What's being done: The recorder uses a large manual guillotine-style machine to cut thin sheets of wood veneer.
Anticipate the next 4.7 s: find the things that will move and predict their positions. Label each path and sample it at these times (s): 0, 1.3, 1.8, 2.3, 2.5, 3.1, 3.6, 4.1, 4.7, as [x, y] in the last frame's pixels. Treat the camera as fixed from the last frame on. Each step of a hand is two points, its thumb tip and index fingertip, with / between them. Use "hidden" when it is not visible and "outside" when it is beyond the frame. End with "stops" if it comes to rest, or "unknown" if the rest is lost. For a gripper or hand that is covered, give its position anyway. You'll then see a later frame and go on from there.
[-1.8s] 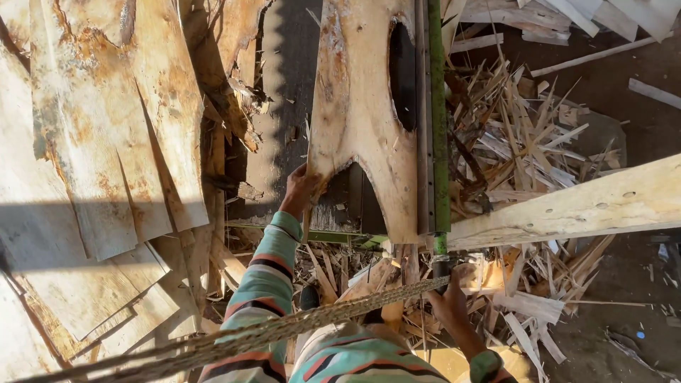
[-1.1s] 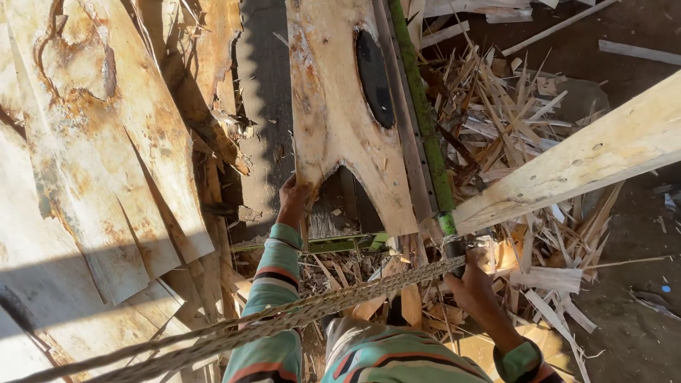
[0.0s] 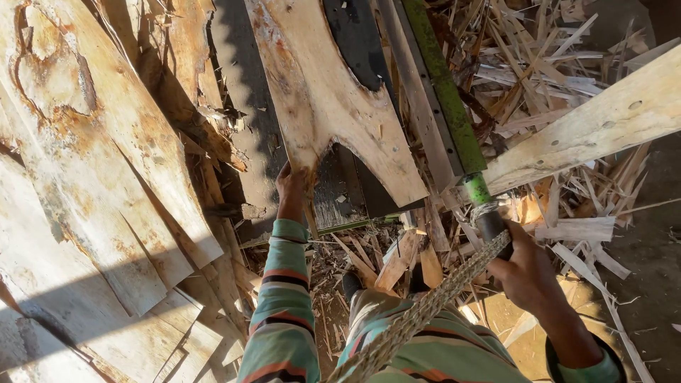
large knotty veneer sheet with oval gap: [321, 80] [312, 110] [307, 103] [300, 83] [296, 88] [285, 114] [293, 110] [300, 114] [295, 98]
green cutter blade lever with black handle: [449, 101] [400, 83] stops
narrow tapered veneer strip: hidden hidden hidden [431, 205] [438, 177] [362, 17] [109, 181] stops
left hand: [305, 170]/[295, 158] [362, 197]/[337, 175] [404, 184]/[373, 160] [391, 186]/[364, 160] [388, 186]/[362, 161] [333, 231]/[300, 220] [304, 229]/[288, 218] [308, 204]/[305, 194] [319, 182]/[322, 181]
right hand: [482, 261]/[494, 227] [438, 224]/[439, 206] [423, 215]/[425, 194] [459, 273]/[465, 249] [484, 253]/[486, 233] [435, 91]/[415, 56] [485, 124]/[470, 104] [430, 214]/[429, 218] [376, 260]/[383, 239]

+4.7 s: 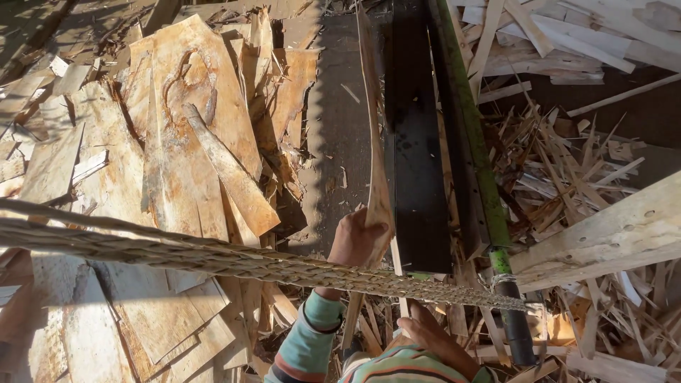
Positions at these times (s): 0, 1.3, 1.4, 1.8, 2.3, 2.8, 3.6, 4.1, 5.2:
large knotty veneer sheet with oval gap: [376, 154] [396, 179] [396, 181] [392, 182] [402, 171] [405, 180] [404, 172] [405, 176] [353, 141]
green cutter blade lever with black handle: [479, 154] [479, 154] [479, 154] [460, 174] [478, 167] [487, 166] [483, 175] [484, 184] [488, 165]
left hand: [378, 222]/[380, 222] [348, 274]/[348, 255] [349, 273]/[344, 254] [351, 274]/[348, 254] [347, 261]/[348, 256] [350, 251]/[351, 246] [361, 251]/[363, 249] [360, 248]/[365, 247] [433, 258]/[435, 259]
right hand: [396, 321]/[408, 305] [518, 321]/[501, 318] [543, 300]/[515, 291] [487, 311]/[496, 285] [488, 308]/[497, 288] [488, 310]/[497, 292] [486, 306]/[493, 283] [486, 307]/[493, 285] [492, 304]/[498, 280]

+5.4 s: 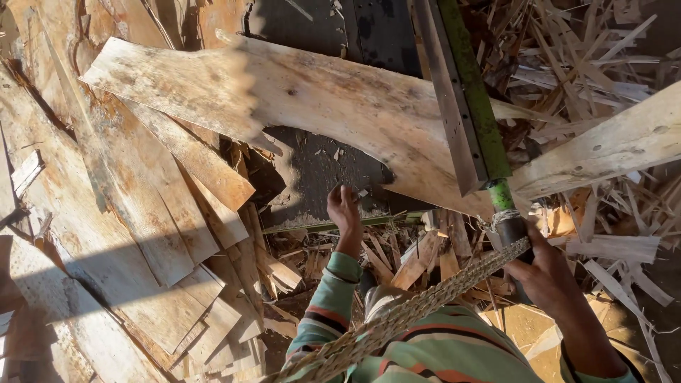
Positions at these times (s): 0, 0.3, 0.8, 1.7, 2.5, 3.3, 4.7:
large knotty veneer sheet with oval gap: [314, 98] [319, 95] [300, 100] [288, 210] [294, 221] [295, 108] [359, 98]
green cutter blade lever with black handle: [479, 106] [478, 97] [469, 96] [462, 121] [459, 119] [443, 101] [447, 87]
left hand: [346, 184]/[346, 182] [328, 122]/[328, 125] [321, 119]/[317, 125] [306, 220]/[310, 230] [311, 231]/[310, 235] [302, 145]/[296, 140] [355, 231]/[350, 216]
right hand: [501, 256]/[505, 228] [494, 247]/[507, 229] [485, 242]/[504, 212] [486, 249]/[500, 221] [473, 257]/[490, 239] [437, 282]/[447, 277] [485, 254]/[496, 222]

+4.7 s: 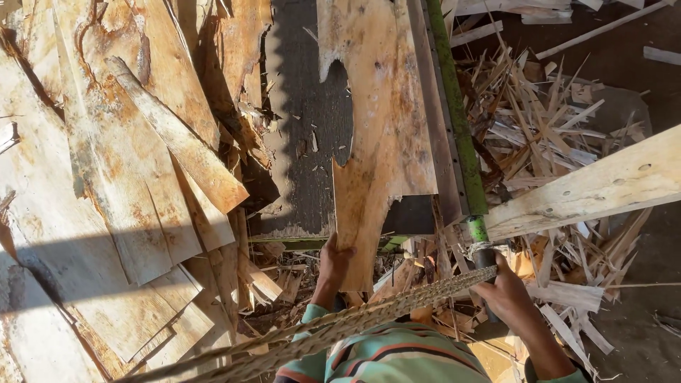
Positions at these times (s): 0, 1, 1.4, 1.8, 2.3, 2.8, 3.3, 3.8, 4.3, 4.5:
large knotty veneer sheet with oval gap: [383, 122] [370, 126] [368, 128] [359, 149] [356, 123] [373, 139] [370, 147] [382, 146] stops
green cutter blade lever with black handle: [460, 128] [450, 124] [451, 122] [451, 138] [442, 131] [463, 149] stops
left hand: [354, 247]/[350, 233] [335, 258]/[332, 244] [330, 263]/[332, 256] [322, 262]/[327, 261] [317, 262]/[320, 257] [320, 263]/[322, 263] [320, 278]/[319, 276] [331, 290]/[328, 284] [349, 291]/[345, 283] [347, 292]/[346, 286]
right hand: [476, 285]/[488, 256] [480, 277]/[487, 262] [477, 268]/[487, 261] [478, 269]/[484, 269] [500, 260]/[486, 253] [400, 278]/[394, 272] [379, 296]/[375, 289] [378, 285]/[374, 281] [386, 300]/[377, 289] [384, 307]/[376, 290]

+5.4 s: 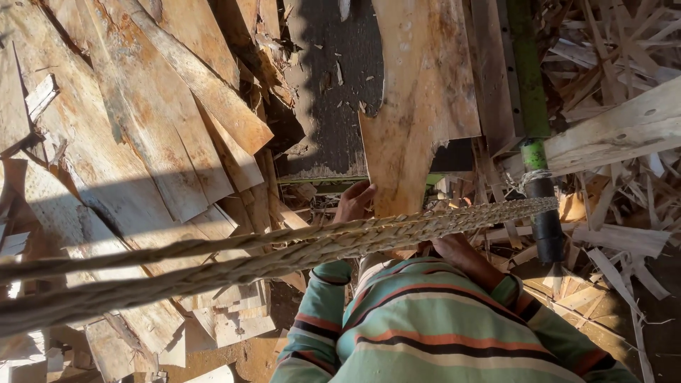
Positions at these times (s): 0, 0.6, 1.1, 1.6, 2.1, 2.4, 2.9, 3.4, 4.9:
large knotty veneer sheet with oval gap: [424, 69] [418, 71] [374, 29] [392, 74] [392, 79] [394, 88] [400, 89] [355, 127] hidden
left hand: [371, 182]/[376, 183] [384, 175]/[386, 176] [415, 123]/[406, 132] [401, 216]/[400, 201] [397, 185]/[395, 177] [367, 153]/[375, 151] [379, 151]/[379, 145] [343, 192]/[336, 181] [293, 256]/[284, 240]
right hand: [427, 247]/[423, 243] [403, 244]/[420, 235] [408, 233]/[397, 216] [460, 232]/[450, 224] [473, 233]/[462, 225] [471, 244]/[458, 237] [479, 255]/[470, 248] [434, 264]/[427, 259] [344, 289]/[342, 281]

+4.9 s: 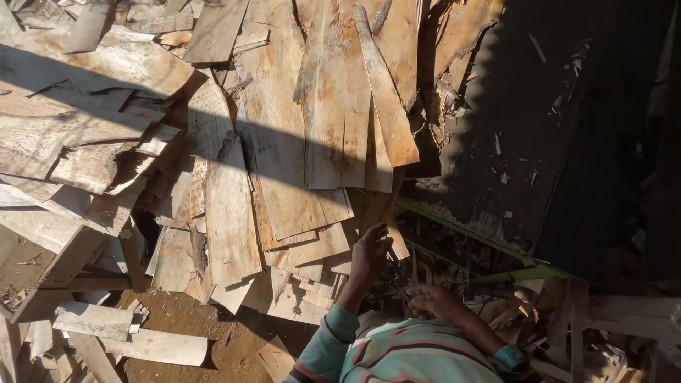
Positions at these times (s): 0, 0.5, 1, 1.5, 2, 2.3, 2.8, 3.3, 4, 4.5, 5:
narrow tapered veneer strip: [385, 94] [385, 94] [385, 94] [385, 94] [385, 94] [385, 94] [385, 94] [385, 94] [385, 94] [385, 94] [358, 84]
left hand: [390, 241]/[384, 224] [472, 289]/[478, 277] [486, 292]/[482, 293] [553, 327]/[543, 317] [505, 250]/[495, 243] [502, 239]/[491, 234] [468, 282]/[463, 281] [483, 258]/[476, 251] [420, 196]/[411, 193] [368, 156]/[364, 164] [387, 153]/[371, 157]
right hand: [412, 296]/[408, 288] [458, 310]/[453, 301] [511, 316]/[510, 311] [514, 305]/[514, 298] [567, 306]/[554, 301] [589, 282]/[565, 276] [578, 230]/[574, 228] [573, 255]/[572, 247] [488, 293]/[482, 292] [505, 292]/[493, 295] unknown

